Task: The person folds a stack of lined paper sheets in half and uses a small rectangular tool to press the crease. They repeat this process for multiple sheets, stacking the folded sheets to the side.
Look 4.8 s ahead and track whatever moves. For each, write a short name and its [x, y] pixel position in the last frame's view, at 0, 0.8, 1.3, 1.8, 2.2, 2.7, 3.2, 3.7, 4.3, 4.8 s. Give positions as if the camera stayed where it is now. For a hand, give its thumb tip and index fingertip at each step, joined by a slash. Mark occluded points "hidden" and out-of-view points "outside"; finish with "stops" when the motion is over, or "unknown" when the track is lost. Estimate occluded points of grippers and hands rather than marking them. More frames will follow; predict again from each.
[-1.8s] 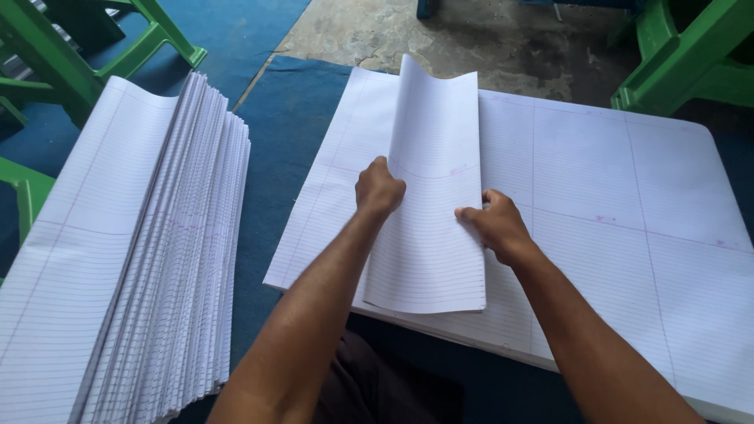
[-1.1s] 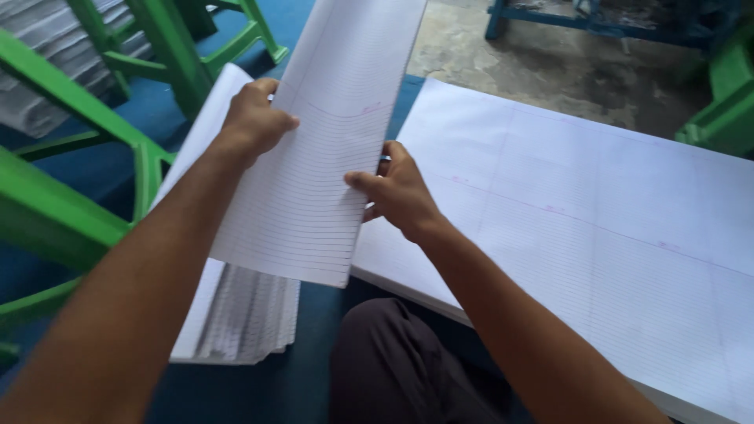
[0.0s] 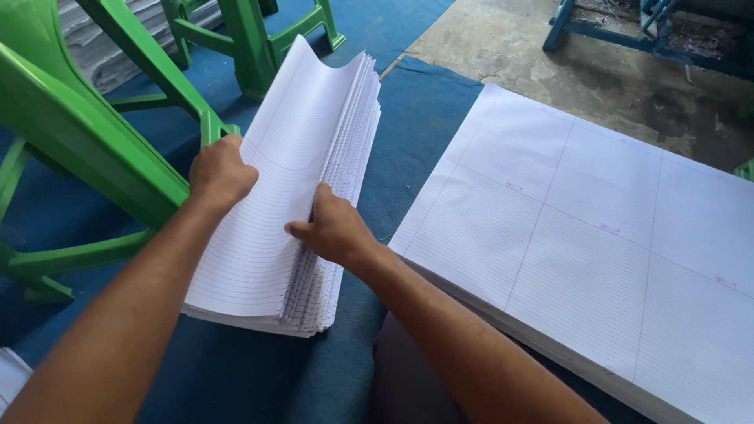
wide bundle of lined paper sheets: [642, 247] [642, 247] [642, 247] [642, 247] [642, 247] [642, 247] [656, 260] [660, 260] [667, 262] [684, 265]
left hand: [246, 168]/[239, 143] [254, 172]/[230, 146] [410, 152]/[414, 132] [554, 283]/[553, 272] [612, 317]/[620, 299] outside/[746, 389] outside outside outside outside
right hand: [287, 224]/[313, 209] [294, 224]/[330, 188] [472, 223]/[485, 189] [616, 305]/[618, 294] [709, 344]/[710, 327] outside outside outside outside outside

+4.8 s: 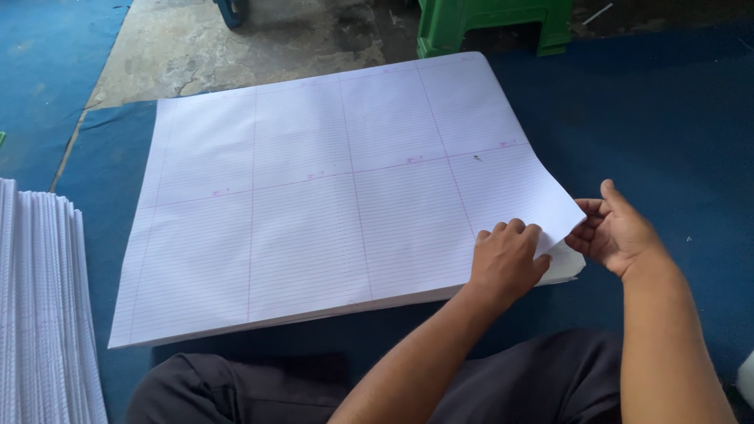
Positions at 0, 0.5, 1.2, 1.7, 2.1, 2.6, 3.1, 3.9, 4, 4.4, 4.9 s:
left hand: [548, 260]/[532, 241] [539, 236]/[531, 241] [549, 253]/[534, 252] [496, 203]/[472, 174] [490, 162]/[492, 173] [470, 139]/[483, 150] [452, 117]/[465, 128] [444, 102]/[457, 114] [443, 101]/[456, 113] [475, 95]/[458, 111] [488, 103]/[457, 111]
right hand: [608, 180]/[572, 204] [600, 186]/[576, 208] [576, 204]/[562, 238] [582, 246]/[582, 266] [536, 230]/[556, 250] [527, 254]/[537, 258] [539, 258]/[559, 263] [548, 252]/[574, 257] [549, 253]/[575, 258] [545, 253]/[567, 258] [541, 253]/[563, 261]

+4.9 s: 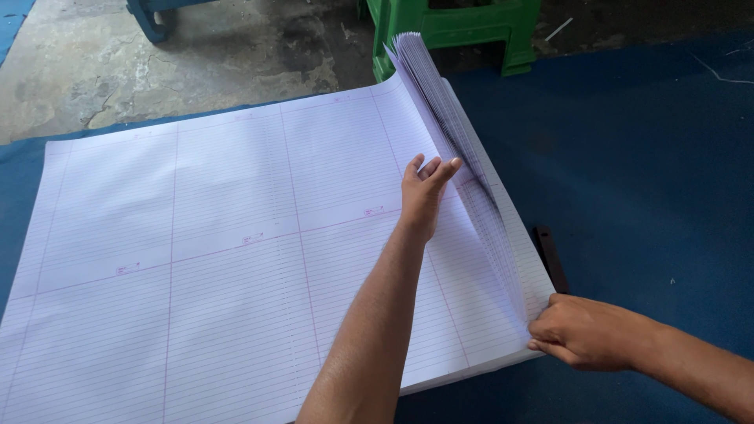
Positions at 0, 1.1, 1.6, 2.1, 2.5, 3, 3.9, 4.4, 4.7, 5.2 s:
left hand: [458, 160]/[420, 158] [459, 178]/[417, 135] [465, 168]/[452, 164] [463, 169]/[452, 163] [462, 171]/[450, 164] [457, 175]/[454, 167] [453, 178]/[452, 156] [460, 170]/[458, 168] [455, 176]/[459, 180] [452, 173]/[452, 175]
right hand: [531, 351]/[558, 361] [530, 353]/[553, 361] [529, 353]/[550, 360] [530, 354]/[552, 360] [529, 353]/[552, 360] [531, 356]/[551, 362] [528, 354]/[548, 360] [528, 353]/[551, 360] [529, 350]/[551, 358] [480, 217]/[495, 215]

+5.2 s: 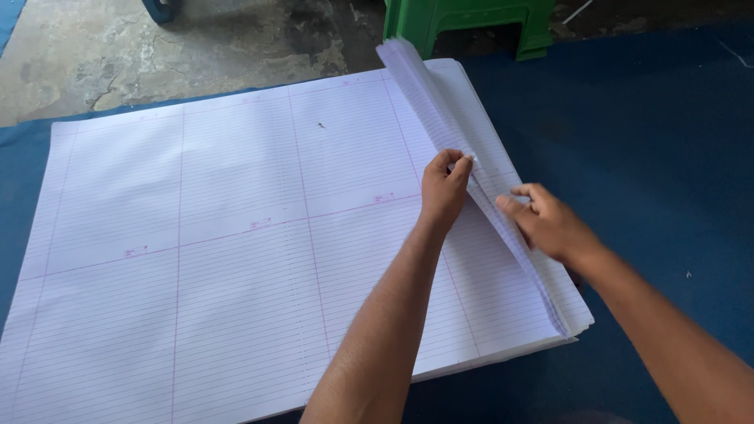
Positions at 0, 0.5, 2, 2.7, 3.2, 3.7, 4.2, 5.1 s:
wide bundle of lined paper sheets: [307, 218] [309, 217] [305, 223] [291, 246] [272, 244] [176, 266] [133, 274] [105, 285]
left hand: [469, 156]/[468, 159] [476, 151]/[429, 139] [520, 279]/[506, 264] [352, 203]/[357, 209] [224, 241]/[223, 246] [91, 288]/[86, 286] [2, 312]/outside outside
right hand: [499, 202]/[513, 201] [525, 198]/[527, 197] [527, 198]/[532, 206] [347, 226]/[358, 227] [280, 254]/[303, 243] [259, 256]/[302, 210] [210, 268]/[244, 212] [188, 254]/[216, 214]

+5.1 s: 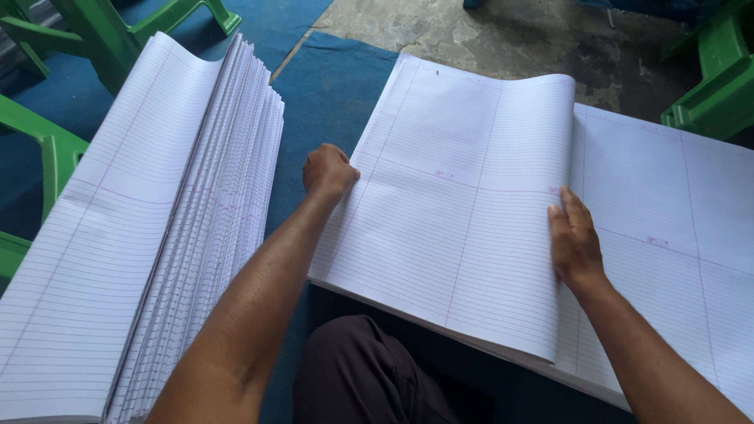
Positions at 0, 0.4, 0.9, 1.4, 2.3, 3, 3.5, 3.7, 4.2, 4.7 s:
wide bundle of lined paper sheets: [457, 194] [456, 193] [454, 188] [465, 192] [467, 193] [480, 196] [487, 192] [488, 192] [483, 192] [476, 190]
small dark brown rectangular tool: hidden hidden hidden hidden hidden hidden outside outside outside [655, 221]
left hand: [358, 171]/[348, 168] [356, 170]/[349, 169] [347, 167]/[347, 166] [375, 170]/[375, 178] [479, 219]/[461, 172] [487, 217]/[506, 182] [494, 221]/[510, 180] [493, 220]/[509, 181] [488, 218]/[507, 181] [478, 210]/[500, 176]
right hand: [551, 207]/[564, 188] [545, 210]/[566, 190] [529, 219]/[553, 189] [530, 224]/[538, 202] [595, 227]/[610, 202] outside outside outside outside [680, 250]/[670, 219]

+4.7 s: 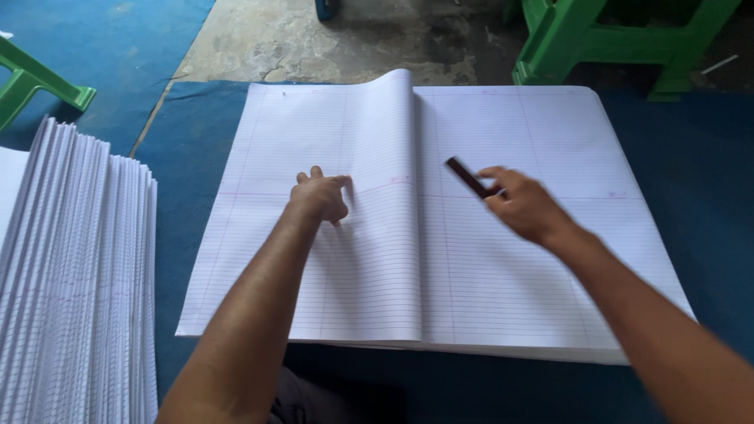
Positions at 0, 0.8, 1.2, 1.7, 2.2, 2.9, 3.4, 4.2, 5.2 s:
small dark brown rectangular tool: [472, 181] [416, 223] [411, 167] [410, 119] [406, 89] [406, 112] [403, 169] [408, 296] [413, 346]
left hand: [329, 217]/[347, 177] [328, 215]/[344, 178] [327, 214]/[342, 177] [325, 203]/[340, 174] [321, 196]/[337, 172] [322, 197]/[334, 178] [323, 210]/[338, 179] [326, 218]/[340, 181] [325, 218]/[340, 181]
right hand: [490, 203]/[481, 176] [429, 233]/[413, 230] [416, 176]/[412, 177] [419, 130]/[412, 122] [411, 104]/[411, 93] [423, 129]/[410, 116] [420, 185]/[404, 171] [432, 300]/[412, 299] [454, 349]/[418, 347]

